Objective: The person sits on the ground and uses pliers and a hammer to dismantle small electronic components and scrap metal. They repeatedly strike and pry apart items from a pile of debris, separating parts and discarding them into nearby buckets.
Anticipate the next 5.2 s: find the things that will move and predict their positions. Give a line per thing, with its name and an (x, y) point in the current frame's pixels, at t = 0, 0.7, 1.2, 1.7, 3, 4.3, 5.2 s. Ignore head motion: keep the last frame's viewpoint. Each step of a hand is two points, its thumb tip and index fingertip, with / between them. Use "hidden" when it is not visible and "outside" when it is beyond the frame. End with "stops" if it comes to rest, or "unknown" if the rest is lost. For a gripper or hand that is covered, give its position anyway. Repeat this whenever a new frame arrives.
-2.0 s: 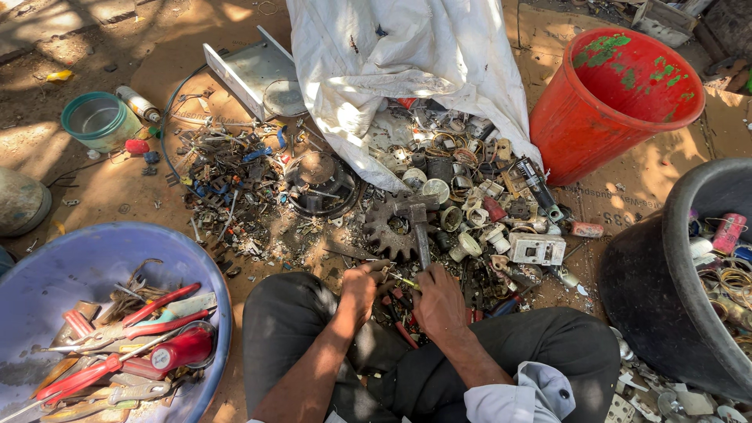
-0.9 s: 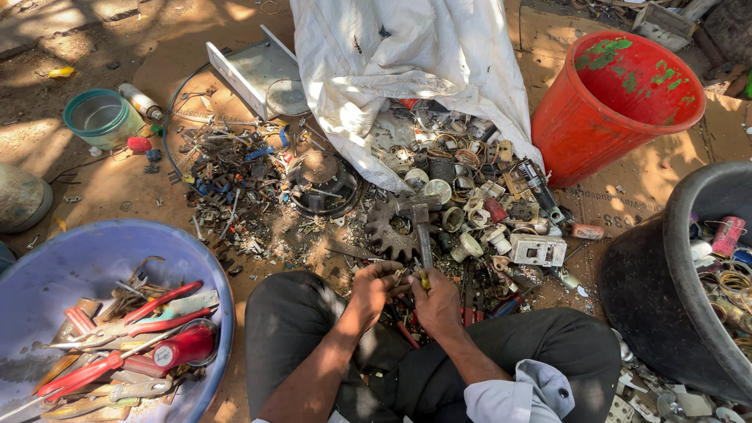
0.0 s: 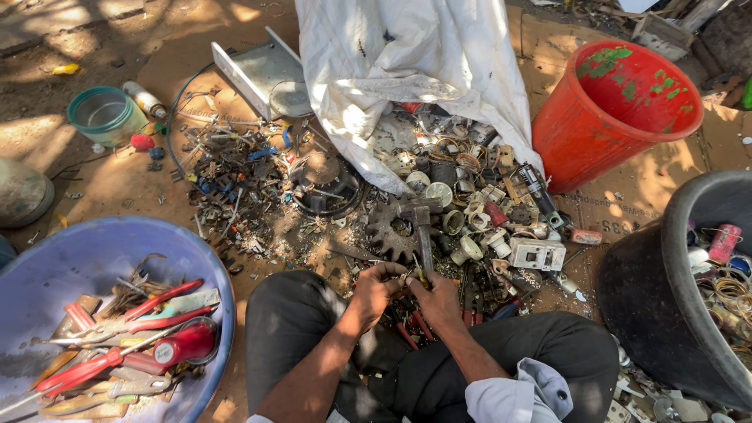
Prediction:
small yellow screwdriver: (421, 275) (424, 275) (420, 277) (414, 280) (433, 270) (415, 300) (415, 300)
small metal electrical component: (402, 280) (402, 280) (402, 281) (394, 283) (410, 279) (376, 245) (369, 244)
left hand: (403, 279)/(404, 271) (401, 277)/(405, 273) (400, 277)/(405, 273) (386, 272)/(394, 269) (405, 277)/(410, 275) (374, 243)/(379, 248) (374, 240)/(378, 247)
right hand: (410, 280)/(412, 278) (409, 282)/(412, 281) (408, 284)/(410, 283) (406, 290)/(408, 282) (414, 277)/(419, 275) (416, 249)/(422, 259) (415, 260)/(425, 255)

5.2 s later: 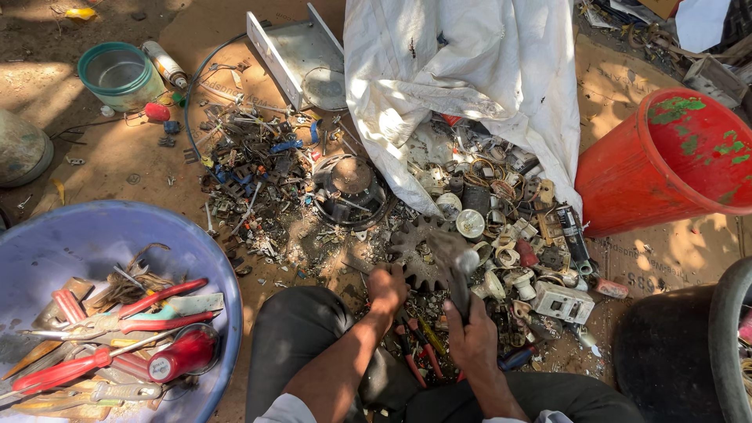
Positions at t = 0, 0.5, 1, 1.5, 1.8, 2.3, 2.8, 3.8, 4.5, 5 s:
metal hammer: (458, 282) (474, 292) (468, 290) (469, 293) (450, 280) (450, 279) (442, 285) (441, 279) (438, 281) (448, 282)

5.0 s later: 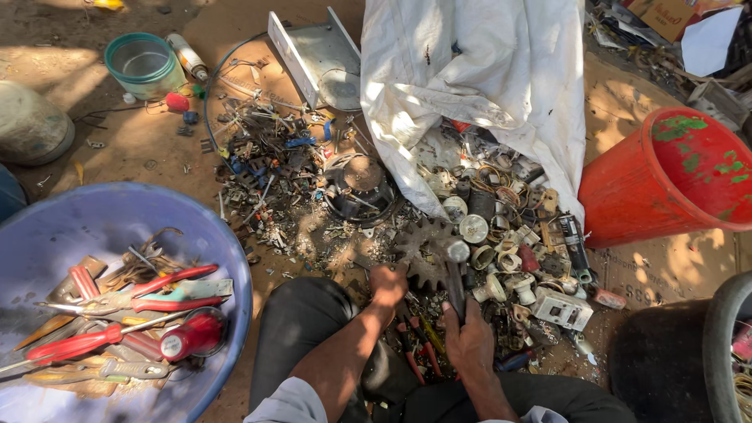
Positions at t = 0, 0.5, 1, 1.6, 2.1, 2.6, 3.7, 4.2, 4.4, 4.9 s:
metal hammer: (455, 278) (455, 281) (470, 290) stops
red and black handled pliers: (415, 341) (415, 341) (415, 341) (436, 353) (420, 341) (418, 341) stops
small metal electrical component: (397, 268) (396, 264) (401, 283) (393, 298) (392, 296) (393, 296) (393, 297) (391, 288) stops
left hand: (407, 262)/(402, 279) (402, 263)/(403, 272) (407, 274)/(410, 274) (389, 282)/(392, 282) (390, 278)/(393, 280) (390, 274)/(394, 277) (386, 272)/(390, 281) (385, 269)/(383, 283) (387, 270)/(382, 283) (388, 272)/(384, 275)
right hand: (448, 308)/(461, 299) (446, 294)/(444, 307) (420, 346)/(438, 332) (428, 379)/(428, 369) (412, 365)/(411, 360) (408, 364)/(411, 365) (408, 368)/(407, 354) (403, 363)/(417, 340) (403, 361)/(415, 341) (401, 365)/(403, 358)

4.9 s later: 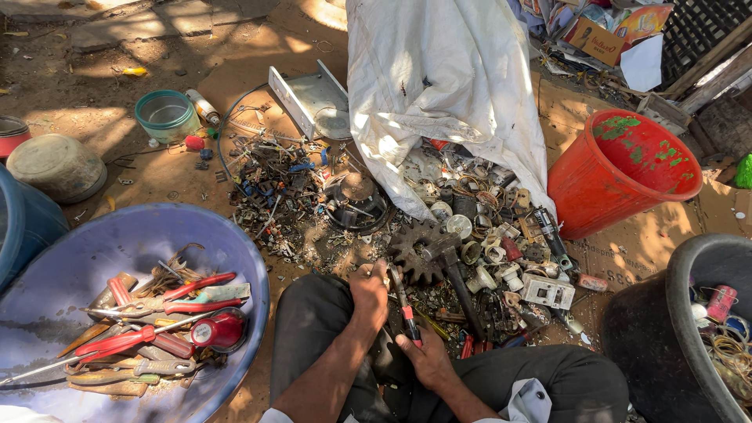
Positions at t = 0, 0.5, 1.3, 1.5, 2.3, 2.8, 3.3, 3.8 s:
red and black handled pliers: (407, 311) (404, 310) (407, 311) (405, 310) (422, 305) (411, 331) (422, 337) (422, 337)
small metal electrical component: (385, 277) (384, 278) (385, 279) (384, 280) (385, 279) (403, 296) (415, 309) (418, 306)
left hand: (380, 262)/(377, 266) (378, 257)/(378, 270) (379, 257)/(384, 266) (378, 257)/(388, 259) (377, 257)/(381, 262) (403, 282)/(404, 273) (421, 286)/(428, 286) (414, 290)/(430, 278)
right hand: (398, 338)/(400, 337) (413, 331)/(403, 335) (409, 330)/(396, 331) (418, 330)/(403, 335) (422, 327)/(421, 321) (409, 344)/(415, 333) (490, 327)/(491, 324) outside

